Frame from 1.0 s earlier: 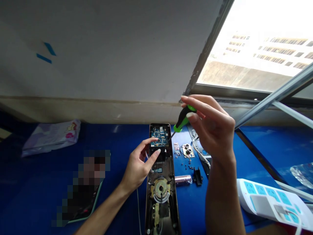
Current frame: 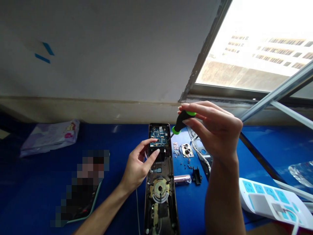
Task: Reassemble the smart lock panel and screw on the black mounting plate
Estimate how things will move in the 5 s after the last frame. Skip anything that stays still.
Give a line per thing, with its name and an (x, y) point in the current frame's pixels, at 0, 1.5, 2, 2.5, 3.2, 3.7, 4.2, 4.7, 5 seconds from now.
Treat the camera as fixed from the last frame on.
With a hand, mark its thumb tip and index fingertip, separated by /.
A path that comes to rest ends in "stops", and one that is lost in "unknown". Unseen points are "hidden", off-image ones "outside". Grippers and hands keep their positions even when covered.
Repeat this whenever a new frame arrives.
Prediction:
green and black screwdriver: (179, 125) (187, 126) (194, 129) (213, 124) (184, 130) (186, 130) (204, 125) (188, 123) (189, 123)
left hand: (158, 150)/(157, 142) (159, 152)/(157, 142) (159, 153)/(157, 143) (159, 152)/(155, 134) (167, 151)/(172, 144) (158, 150)/(163, 142) (161, 160)/(161, 148) (159, 153)/(160, 151) (156, 153)/(157, 154)
right hand: (185, 121)/(185, 103) (185, 131)/(187, 107) (188, 135)/(193, 117) (207, 124)/(214, 106) (178, 131)/(179, 124) (182, 127)/(184, 120) (204, 112)/(213, 97) (189, 113)/(196, 97) (193, 111)/(200, 96)

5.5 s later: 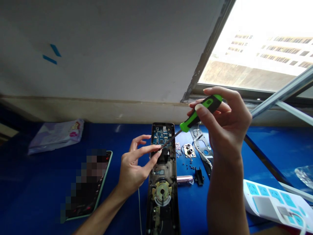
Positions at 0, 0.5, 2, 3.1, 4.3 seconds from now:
green and black screwdriver: (191, 122) (192, 120) (189, 107) (187, 114) (191, 111)
left hand: (158, 152)/(159, 148) (155, 152)/(157, 148) (156, 150)/(156, 136) (160, 127)/(159, 124) (158, 131)/(157, 122)
right hand: (195, 110)/(201, 94) (198, 105)/(205, 94) (185, 114)/(199, 81) (193, 111)/(196, 90) (194, 111)/(204, 89)

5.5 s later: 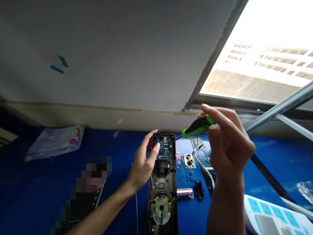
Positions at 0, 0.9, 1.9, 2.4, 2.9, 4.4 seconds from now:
green and black screwdriver: (192, 130) (194, 132) (216, 137) (189, 143) (192, 143) (204, 129)
left hand: (158, 143)/(157, 131) (160, 143)/(157, 131) (161, 143)/(159, 131) (166, 150)/(170, 144) (162, 147)/(166, 141) (165, 151)/(160, 151)
right hand: (204, 128)/(207, 109) (197, 135)/(203, 110) (214, 134)/(224, 116) (185, 142)/(184, 134) (188, 142)/(187, 132) (211, 119)/(230, 107)

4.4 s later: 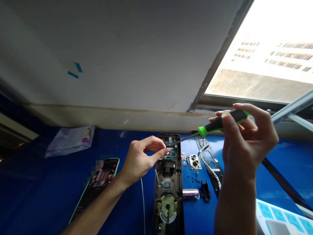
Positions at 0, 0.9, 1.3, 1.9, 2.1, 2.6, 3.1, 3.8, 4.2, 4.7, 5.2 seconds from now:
green and black screwdriver: (209, 129) (206, 132) (206, 134) (202, 137) (199, 134) (193, 142) (181, 149) (179, 158) (180, 159) (182, 148) (166, 150)
left hand: (170, 150)/(166, 151) (169, 154)/(175, 151) (171, 157)/(178, 153) (170, 157)/(177, 153) (171, 154)/(176, 150) (158, 162)/(158, 145) (157, 164)/(159, 149) (158, 166)/(157, 158) (158, 167)/(158, 167) (160, 167)/(158, 150) (160, 166)/(160, 151)
right hand: (216, 119)/(235, 107) (211, 121)/(231, 108) (208, 126)/(233, 108) (200, 131)/(229, 107) (198, 134)/(222, 101) (187, 146)/(215, 119) (177, 149)/(199, 132) (176, 154)/(203, 140) (176, 155)/(202, 139) (179, 148)/(197, 130) (165, 150)/(164, 138)

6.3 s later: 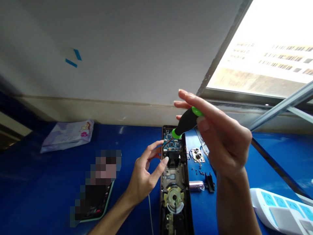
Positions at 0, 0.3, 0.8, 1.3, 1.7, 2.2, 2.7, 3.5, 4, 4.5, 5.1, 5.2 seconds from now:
green and black screwdriver: (182, 127) (183, 128) (181, 128) (183, 132) (183, 134) (180, 134) (179, 133) (233, 128) (203, 157) (190, 177) (183, 176) (184, 177)
left hand: (166, 158)/(163, 143) (167, 159)/(164, 144) (167, 159)/(163, 144) (167, 159)/(163, 144) (167, 160)/(163, 144) (168, 159)/(163, 144) (167, 159)/(162, 142) (160, 151)/(154, 135) (162, 164)/(160, 148) (171, 180)/(178, 155) (179, 168)/(184, 156) (181, 167)/(186, 158)
right hand: (198, 123)/(186, 101) (189, 127)/(185, 102) (192, 126)/(182, 105) (181, 133)/(185, 114) (180, 133)/(184, 113) (185, 133)/(178, 114) (181, 139)/(174, 116) (229, 108)/(252, 104) (207, 155)/(214, 160) (188, 176)/(193, 181) (181, 173)/(184, 177) (181, 174)/(184, 177)

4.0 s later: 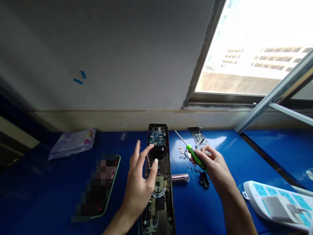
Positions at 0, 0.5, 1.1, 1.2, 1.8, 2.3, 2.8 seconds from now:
green and black screwdriver: (192, 152) (184, 173) (178, 174) (179, 175) (178, 180) stops
small rectangular metal bracket: (181, 150) (181, 150) (181, 150) (181, 150) (181, 150) (181, 148) (159, 141)
left hand: (156, 162)/(154, 148) (166, 177)/(170, 152) (172, 165)/(176, 154) (174, 164)/(178, 155) (178, 158)/(177, 159) (175, 157)/(178, 152) (154, 153)/(152, 138)
right hand: (194, 149)/(203, 155) (181, 172)/(187, 177) (176, 172)/(179, 175) (176, 172)/(179, 175) (189, 145)/(189, 145) (177, 143)/(178, 140) (160, 142)/(161, 140)

